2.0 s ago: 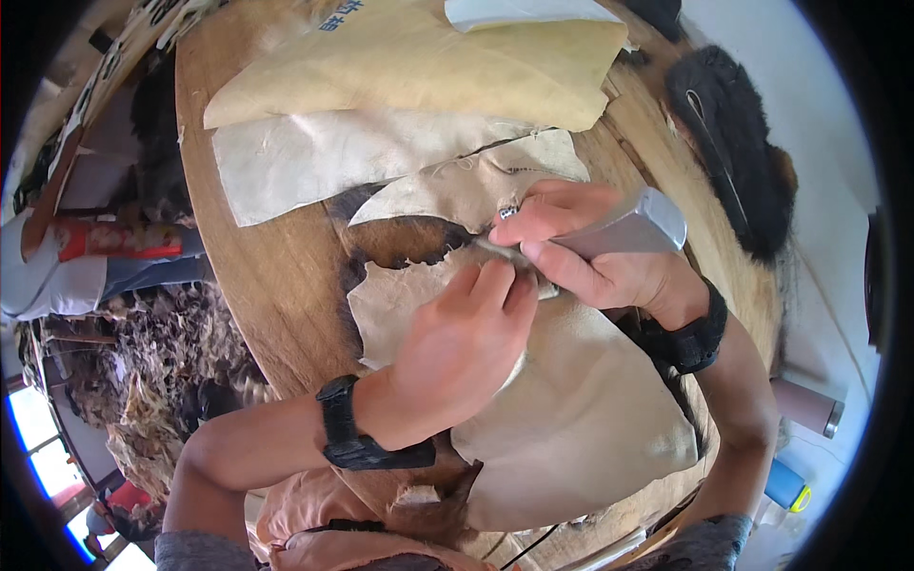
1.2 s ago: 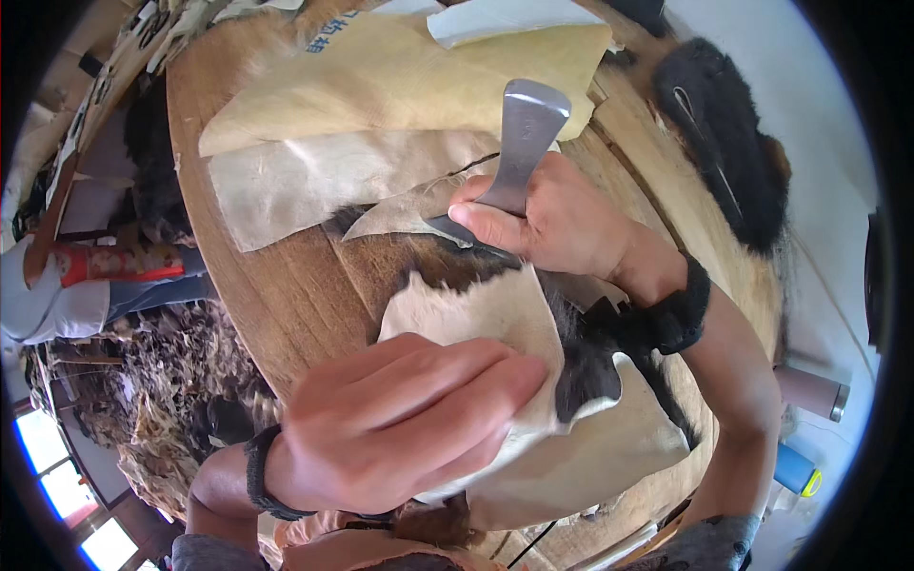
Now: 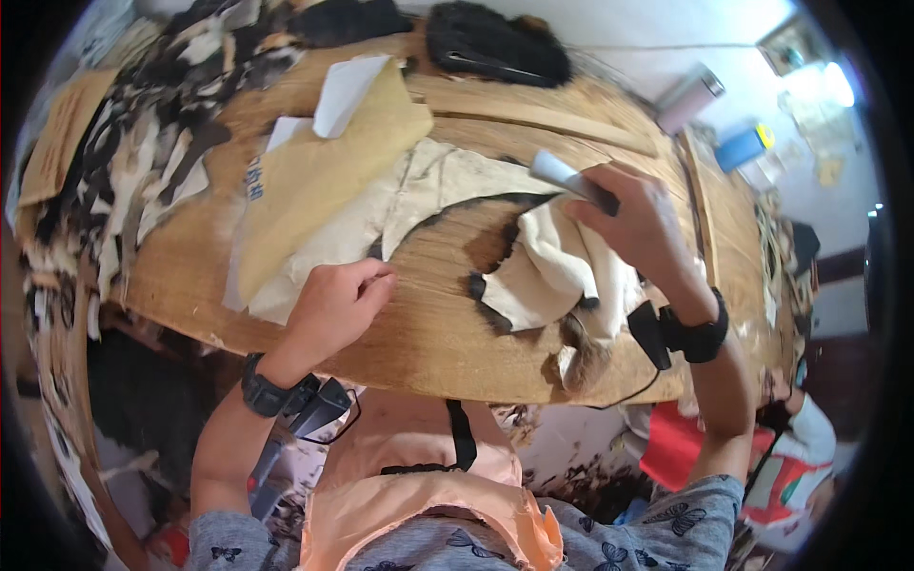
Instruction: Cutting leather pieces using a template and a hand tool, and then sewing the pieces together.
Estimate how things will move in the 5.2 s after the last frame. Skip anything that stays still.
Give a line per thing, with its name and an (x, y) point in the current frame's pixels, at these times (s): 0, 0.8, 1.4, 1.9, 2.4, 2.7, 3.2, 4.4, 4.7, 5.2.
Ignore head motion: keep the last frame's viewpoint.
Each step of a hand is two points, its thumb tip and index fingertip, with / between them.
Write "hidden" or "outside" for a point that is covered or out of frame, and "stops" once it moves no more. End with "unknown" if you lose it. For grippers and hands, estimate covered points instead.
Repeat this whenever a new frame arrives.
metal fur knife with flared blade: (576, 183) (285, 281) (349, 92) (384, 140) (388, 159) (388, 165) (419, 160) (469, 213) (636, 290) (670, 278)
stitched cream hide panel with pointed end: (400, 200) (400, 200) (400, 200) (436, 193) (446, 193) (442, 190) (445, 182) (393, 189) stops
left hand: (390, 280)/(388, 272) (302, 294)/(336, 213) (382, 170)/(381, 174) (406, 199)/(403, 207) (395, 224)/(397, 212) (382, 234)/(391, 216) (396, 232)/(412, 205) (431, 250)/(429, 244) (548, 328)/(557, 304) (501, 251)/(494, 222)
right hand: (576, 207)/(587, 190) (318, 293)/(326, 263) (426, 218)/(435, 209) (390, 258)/(398, 251) (392, 255)/(400, 255) (397, 248)/(403, 249) (406, 243)/(409, 241) (456, 262)/(494, 211) (559, 302)/(573, 273) (650, 287)/(656, 273)

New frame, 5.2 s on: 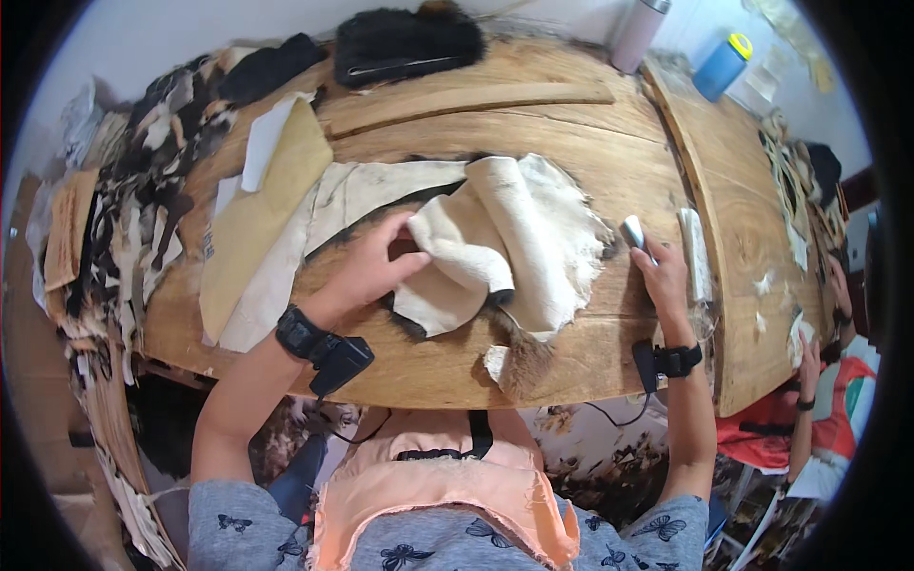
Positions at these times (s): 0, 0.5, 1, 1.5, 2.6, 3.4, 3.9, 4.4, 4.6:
metal fur knife with flared blade: (638, 240) (607, 250) stops
large cream fur hide piece: (500, 250) (459, 270) (458, 306) (410, 294) (445, 286) (455, 288) stops
left hand: (420, 253)/(417, 223) (345, 277)/(343, 281) (312, 321)/(316, 307) (259, 312)/(268, 318) (354, 313)/(359, 301) (424, 219)/(411, 175) (421, 221)/(409, 178) (409, 240)/(409, 198) (417, 313)/(435, 265)
right hand: (634, 252)/(641, 234) (587, 226)/(582, 196) (614, 282)/(608, 253) (551, 244)/(538, 201) (471, 269)/(462, 220) (524, 176)/(536, 177) (538, 171)/(537, 169) (521, 176)/(514, 168) (502, 190)/(500, 185)

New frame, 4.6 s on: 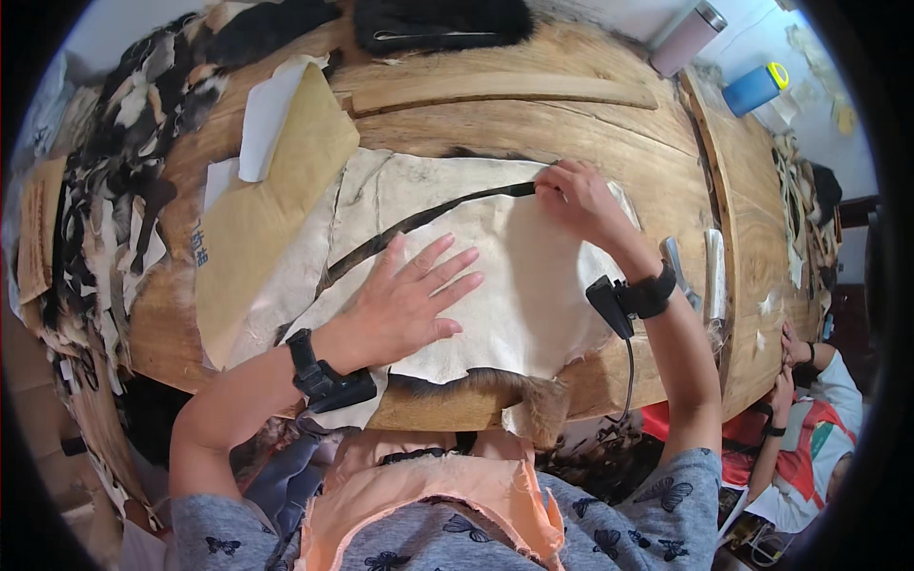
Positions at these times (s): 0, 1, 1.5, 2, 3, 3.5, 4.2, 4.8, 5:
metal fur knife with flared blade: (678, 274) (678, 274) hidden hidden (669, 269) (670, 289) (431, 420) (158, 413) (189, 387)
large cream fur hide piece: (478, 293) (460, 295) (476, 287) (475, 278) (440, 311) (453, 314) (360, 316) stops
left hand: (456, 330)/(477, 277) (326, 270)/(321, 271) (334, 277)/(326, 276) (338, 268)/(328, 267) (402, 381)/(388, 317) (415, 359)/(396, 290) (263, 309)/(269, 295) (326, 272)/(326, 275) (330, 271)/(329, 279)
right hand: (546, 193)/(542, 187) (619, 215)/(629, 192) (637, 200)/(636, 205) (626, 192)/(629, 194) (676, 267)/(686, 262) (678, 272)/(684, 265) (567, 323)/(572, 306) (387, 292)/(371, 281) (368, 292)/(363, 277)

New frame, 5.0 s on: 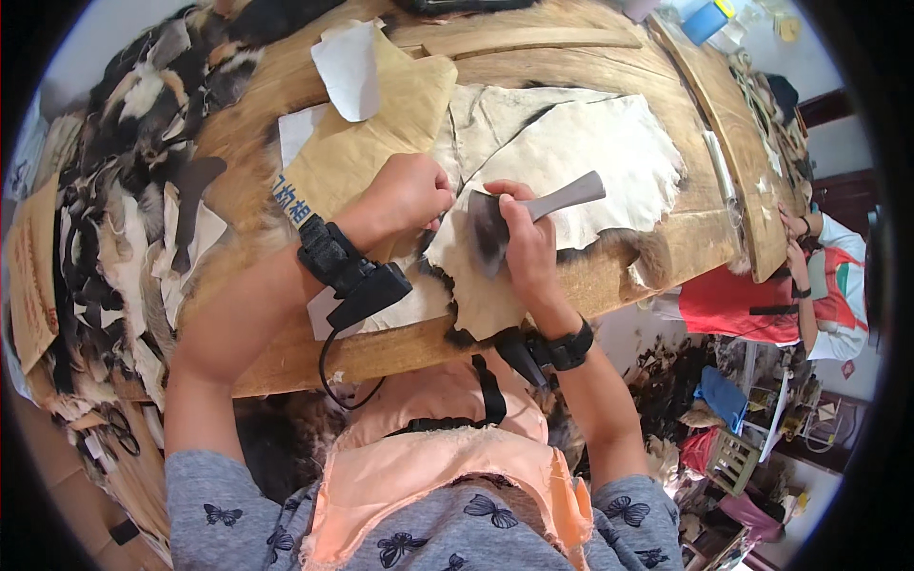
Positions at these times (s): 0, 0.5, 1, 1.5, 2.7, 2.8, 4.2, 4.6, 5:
metal fur knife with flared blade: (524, 214) (541, 210) (538, 207) (510, 207) (504, 214) (504, 215) (508, 271) stops
large cream fur hide piece: (550, 171) (550, 171) (550, 171) (550, 171) (569, 186) (569, 186) (563, 180) stops
narrow fur hide offcut strip: hidden hidden hidden hidden hidden hidden (445, 255) (448, 314) (440, 359)
left hand: (448, 199)/(445, 209) (457, 192)/(449, 199) (437, 197)/(432, 195) (448, 199)/(447, 205) (445, 198)/(440, 199) (445, 198)/(440, 201) (437, 211)/(441, 217) (427, 327)/(426, 328) (409, 374)/(401, 370)
right hand: (507, 199)/(490, 193) (521, 196)/(507, 195) (516, 194)/(506, 191) (491, 190)/(476, 190) (477, 197)/(471, 201) (475, 206)/(470, 209) (482, 267)/(470, 267) (482, 263)/(470, 263) (477, 252)/(468, 247)

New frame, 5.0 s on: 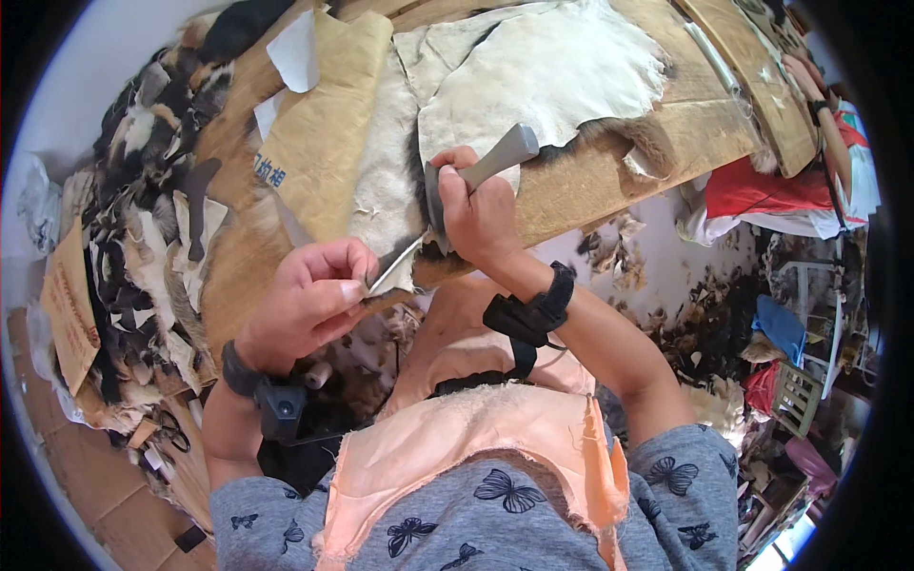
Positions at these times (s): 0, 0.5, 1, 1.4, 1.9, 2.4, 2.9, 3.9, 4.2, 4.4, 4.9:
metal fur knife with flared blade: (471, 176) (504, 174) (580, 51) (687, 60) (685, 54) (691, 66) stops
narrow fur hide offcut strip: (396, 267) (348, 196) hidden hidden hidden hidden hidden hidden hidden hidden hidden
left hand: (361, 285)/(359, 284) (325, 223)/(328, 219) (336, 367)/(332, 365) (325, 229)/(334, 233) (393, 257)/(390, 201) (398, 259)/(403, 213) (384, 240)/(393, 212) (410, 124)/(410, 138) (409, 126)/(405, 138) (404, 128)/(399, 137) (440, 209)/(429, 164)
right hand: (444, 171)/(438, 170) (481, 161)/(459, 166) (572, 72)/(573, 69) (680, 66)/(687, 66) (675, 57)/(680, 49) (470, 166)/(434, 124) (468, 164)/(436, 125) (442, 135)/(423, 93) (442, 134)/(425, 92) (441, 132)/(424, 90) (467, 143)/(442, 100)

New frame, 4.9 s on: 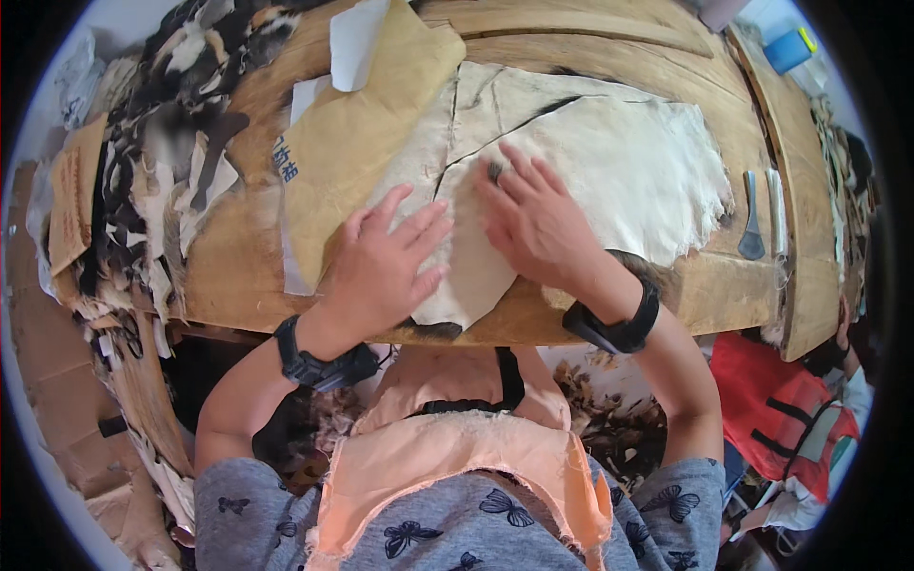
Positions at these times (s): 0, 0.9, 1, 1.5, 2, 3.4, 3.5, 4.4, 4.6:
tan template sheet with blue characters: (360, 136) (360, 136) (360, 136) (367, 136) (491, 181) (327, 157) (322, 153) (364, 134) (346, 137)
left hand: (433, 270)/(441, 222) (360, 268)/(362, 236) (313, 200)/(302, 169) (314, 190)/(325, 167) (442, 247)/(460, 230) (174, 120)/(185, 104) (185, 107)/(193, 92) (300, 12)/outside (396, 106)/(440, 55)
right hand: (488, 214)/(484, 158) (464, 224)/(476, 160) (471, 221)/(483, 158) (647, 253)/(648, 229) (655, 264)/(656, 243) (778, 261)/(777, 261) (785, 269)/(784, 269) (737, 340)/(741, 330) (615, 261)/(613, 249)

